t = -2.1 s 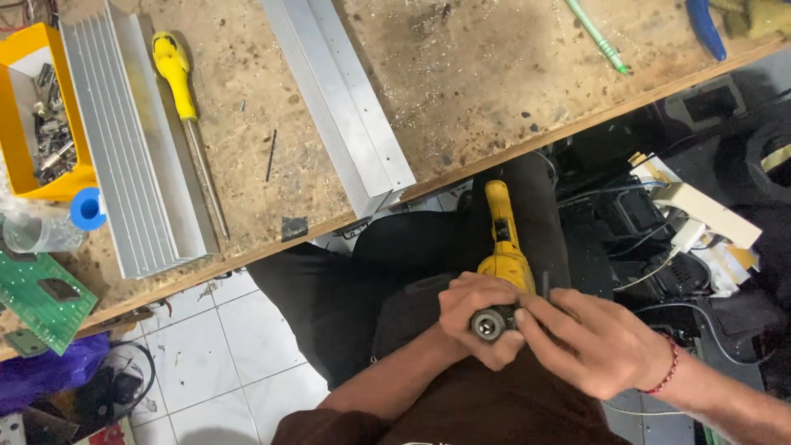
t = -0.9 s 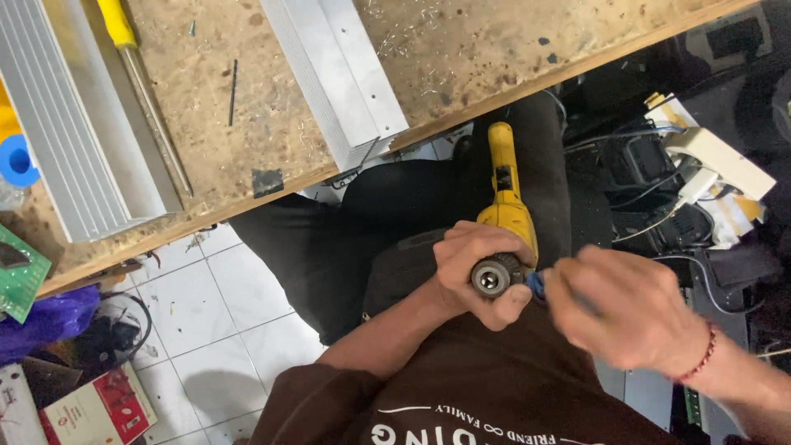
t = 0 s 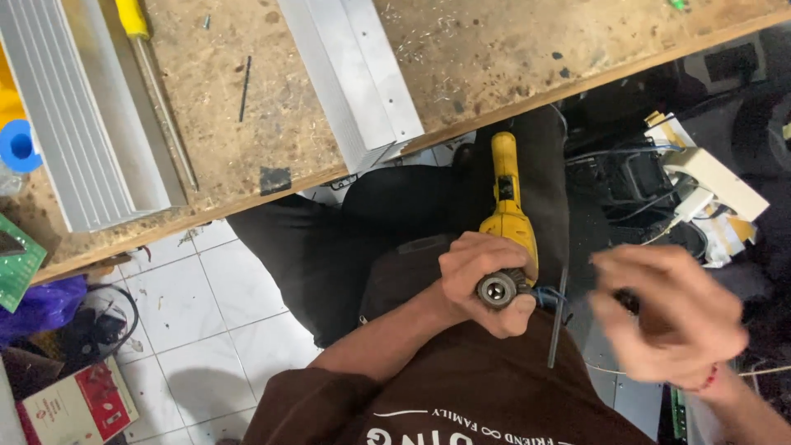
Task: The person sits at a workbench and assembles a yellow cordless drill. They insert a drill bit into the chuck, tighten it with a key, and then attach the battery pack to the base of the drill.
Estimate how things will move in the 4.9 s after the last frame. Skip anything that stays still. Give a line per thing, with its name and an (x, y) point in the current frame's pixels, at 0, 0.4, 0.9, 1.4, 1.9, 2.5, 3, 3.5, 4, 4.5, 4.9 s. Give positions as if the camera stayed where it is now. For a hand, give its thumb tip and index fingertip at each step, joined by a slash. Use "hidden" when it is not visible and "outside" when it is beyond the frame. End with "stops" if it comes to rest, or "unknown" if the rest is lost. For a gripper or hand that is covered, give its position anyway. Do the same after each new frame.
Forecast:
yellow electric drill: (508, 230) (515, 259) (498, 276) (516, 321) (496, 318) (507, 324) (440, 313) (413, 352) (343, 401) (472, 341) (539, 335)
chuck key with blue cord: (554, 304) (464, 248) (446, 192) (471, 211) (453, 232) (458, 237) (374, 219) (352, 257) (341, 364) (526, 344) (602, 360)
thin black drill bit: (245, 89) (245, 89) (245, 89) (245, 89) (245, 89) (245, 89) (245, 89) (245, 89) (214, 81) (493, 269) (573, 247)
left hand: (534, 297)/(525, 264) (440, 231)/(462, 225) (438, 199)/(450, 209) (462, 214)/(475, 232) (447, 234)/(459, 254) (452, 234)/(472, 251) (369, 224)/(384, 239) (343, 257)/(363, 286) (317, 335)/(332, 338) (509, 325)/(509, 306) (584, 340)/(572, 314)
right hand: (587, 299)/(590, 278) (560, 331)/(545, 222) (536, 365)/(513, 251) (594, 349)/(548, 296) (433, 225)/(419, 229) (428, 184)/(416, 172) (446, 200)/(446, 178) (214, 73)/(222, 83) (237, 97)/(227, 84) (557, 236)/(495, 260) (634, 264)/(570, 286)

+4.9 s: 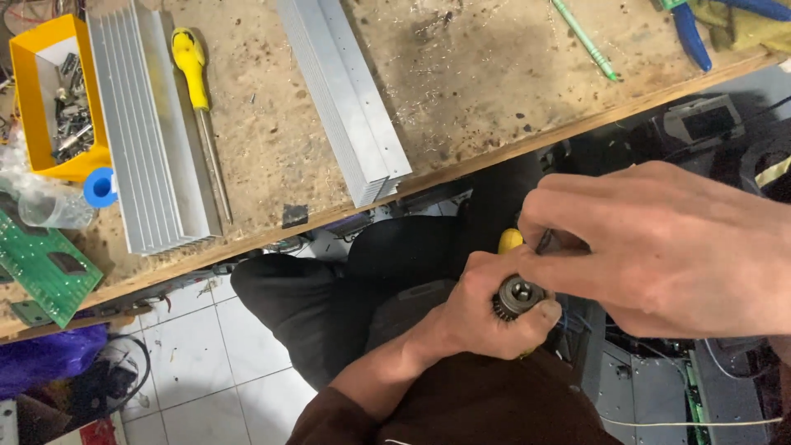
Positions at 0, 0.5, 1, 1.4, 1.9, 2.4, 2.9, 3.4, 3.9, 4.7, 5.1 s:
yellow electric drill: (519, 311) (507, 331) (497, 325) (502, 327) (505, 327) (505, 331) (501, 332) (507, 327) stops
chuck key with blue cord: (571, 328) (555, 319) (537, 311) (539, 314) (539, 323) (533, 333) (521, 322) (529, 321) (523, 311) (539, 316) (536, 311)
thin black drill bit: (543, 242) (520, 253) (489, 269) (487, 266) (489, 260) (478, 282) (474, 286) (473, 284) (483, 284) (487, 280) (489, 277)
left hand: (552, 307)/(547, 296) (545, 294)/(541, 289) (517, 282)/(501, 288) (521, 280)/(514, 279) (524, 289)/(522, 288) (514, 300)/(527, 275) (469, 299)/(510, 276) (470, 287)/(491, 276) (480, 287)/(503, 279) (482, 282)/(505, 275) (485, 283)/(510, 272)
right hand: (586, 247)/(536, 264) (547, 277)/(510, 295) (495, 268)/(462, 260) (489, 264)/(474, 265) (501, 259)/(473, 248) (517, 270)/(480, 252) (526, 333)/(523, 307) (569, 299)/(536, 251) (528, 332)/(531, 307) (544, 294)/(553, 203) (563, 346)/(544, 307)

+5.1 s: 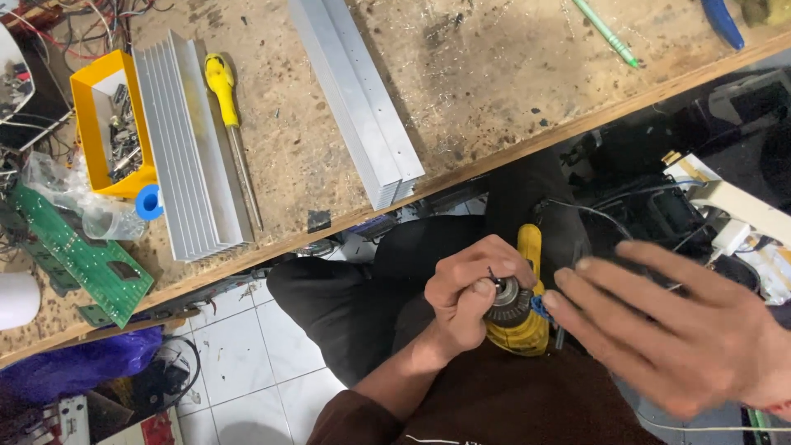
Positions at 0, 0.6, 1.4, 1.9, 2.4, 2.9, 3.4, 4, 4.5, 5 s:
yellow electric drill: (517, 324) (517, 325) (519, 326) (522, 327) (531, 333) (528, 330) (533, 331) (539, 336) (533, 335) (538, 331)
chuck key with blue cord: (544, 308) (556, 316) (550, 310) (560, 318) (566, 326) (559, 309) (576, 315) (584, 323) (574, 328) (573, 313)
thin black drill bit: (493, 276) (494, 279) (497, 280) (501, 279) (516, 283) (511, 276) (514, 281) (526, 292) (517, 289) (514, 291)
left hand: (489, 281)/(512, 270) (487, 284)/(513, 273) (491, 287)/(516, 273) (494, 285)/(519, 273) (509, 286)/(538, 274) (503, 284)/(532, 268) (507, 288)/(535, 271) (518, 297)/(543, 281) (507, 292)/(533, 276) (516, 296)/(527, 284)
right hand: (572, 343)/(551, 304) (575, 327)/(580, 312) (576, 366)/(550, 323) (581, 288)/(534, 251) (587, 285)/(611, 201) (579, 363)/(556, 324) (582, 288)/(534, 259) (584, 291)/(560, 223) (598, 352)/(561, 312) (564, 354)/(594, 336)

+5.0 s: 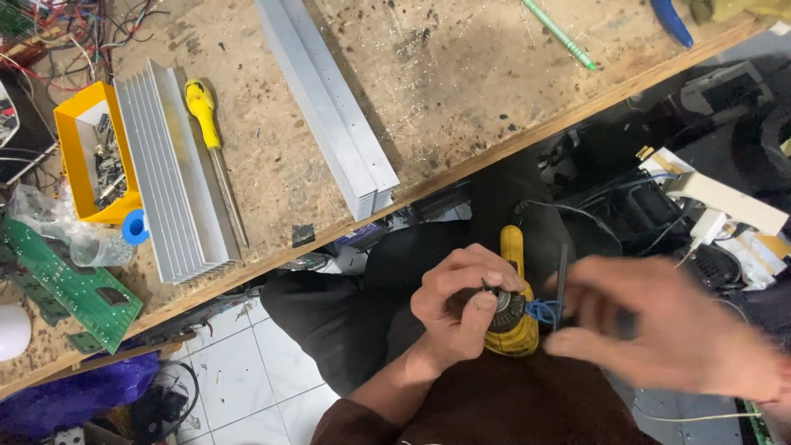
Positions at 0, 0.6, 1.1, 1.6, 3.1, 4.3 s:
chuck key with blue cord: (552, 307) (536, 312) (526, 320) (527, 312) (541, 313) (529, 305)
thin black drill bit: (487, 287) (464, 276) (462, 278) (457, 274) (471, 284) (466, 275)
left hand: (489, 292)/(498, 280) (464, 279)/(481, 270) (460, 278)/(480, 274) (456, 275)/(477, 274) (472, 282)/(490, 285) (464, 280)/(484, 277)
right hand: (546, 346)/(575, 327) (560, 292)/(542, 249) (520, 334)/(519, 324) (519, 331)/(502, 291) (542, 287)/(516, 224) (552, 369)/(529, 333)

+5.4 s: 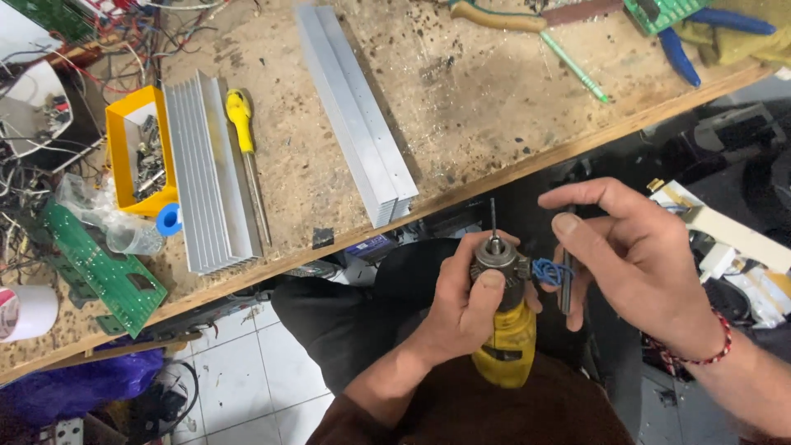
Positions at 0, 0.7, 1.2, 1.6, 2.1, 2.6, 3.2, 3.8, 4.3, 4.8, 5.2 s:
yellow electric drill: (504, 324) (483, 308) (493, 301) (496, 307) (491, 301) (481, 307) (471, 310) (495, 257) (532, 276) (509, 277) (497, 277)
chuck key with blue cord: (556, 273) (502, 250) (523, 243) (517, 255) (540, 252) hidden hidden (529, 249) (611, 303) (596, 297) (585, 292)
thin black drill bit: (493, 219) (458, 207) (487, 205) (486, 212) (499, 200) hidden hidden (502, 246) (600, 316) (563, 328) (567, 308)
left hand: (501, 274)/(522, 248) (461, 246)/(485, 240) (485, 242)/(506, 235) (511, 260)/(505, 242) (528, 247)/(514, 254) (549, 204)/(545, 229) (514, 194)/(513, 220) (525, 255)/(507, 233) (599, 326)/(585, 284) (570, 338)/(559, 304) (571, 317)/(544, 300)
right hand: (562, 226)/(537, 204) (519, 311)/(498, 245) (506, 278)/(483, 239) (521, 228)/(504, 202) (556, 303)/(564, 209) (500, 308)/(527, 244) (478, 293)/(513, 229) (553, 236)/(525, 238) (633, 287)/(589, 299) (587, 291)/(593, 323) (590, 291)/(588, 317)

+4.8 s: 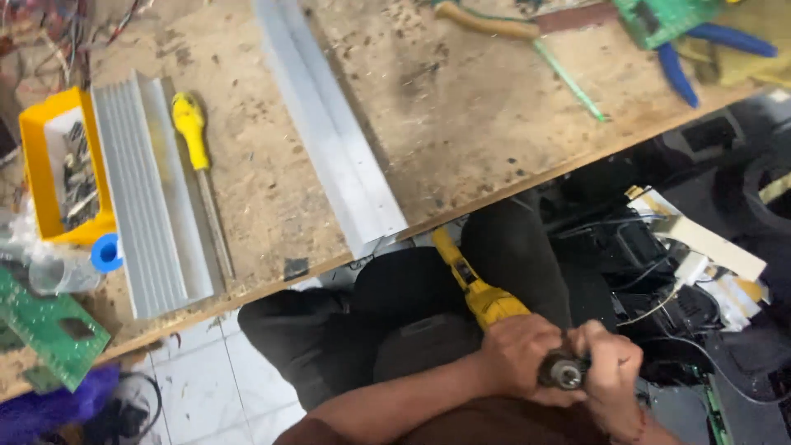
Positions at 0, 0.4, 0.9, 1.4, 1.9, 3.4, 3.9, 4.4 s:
yellow electric drill: (509, 316) (496, 315) (501, 282) (498, 281) (497, 279) (486, 283) (488, 285) (495, 284)
chuck key with blue cord: (597, 334) (585, 327) (570, 319) (519, 293) (520, 276) hidden hidden hidden
thin black drill bit: (570, 377) (573, 354) (506, 272) (472, 278) (480, 274) (484, 291) (487, 299) (494, 282)
left hand: (580, 394)/(562, 346) (580, 369)/(546, 340) (508, 283)/(513, 263) (478, 300)/(473, 267) (477, 289)/(491, 256) (491, 296)/(505, 279) (484, 292)/(494, 280) (505, 291)/(503, 264)
right hand: (587, 327)/(594, 362) (583, 316)/(582, 345) (600, 306)/(573, 306) (539, 274)/(530, 292) (538, 259)/(527, 281) (507, 303)/(529, 292) (505, 283)/(519, 292) (528, 247)/(536, 299)

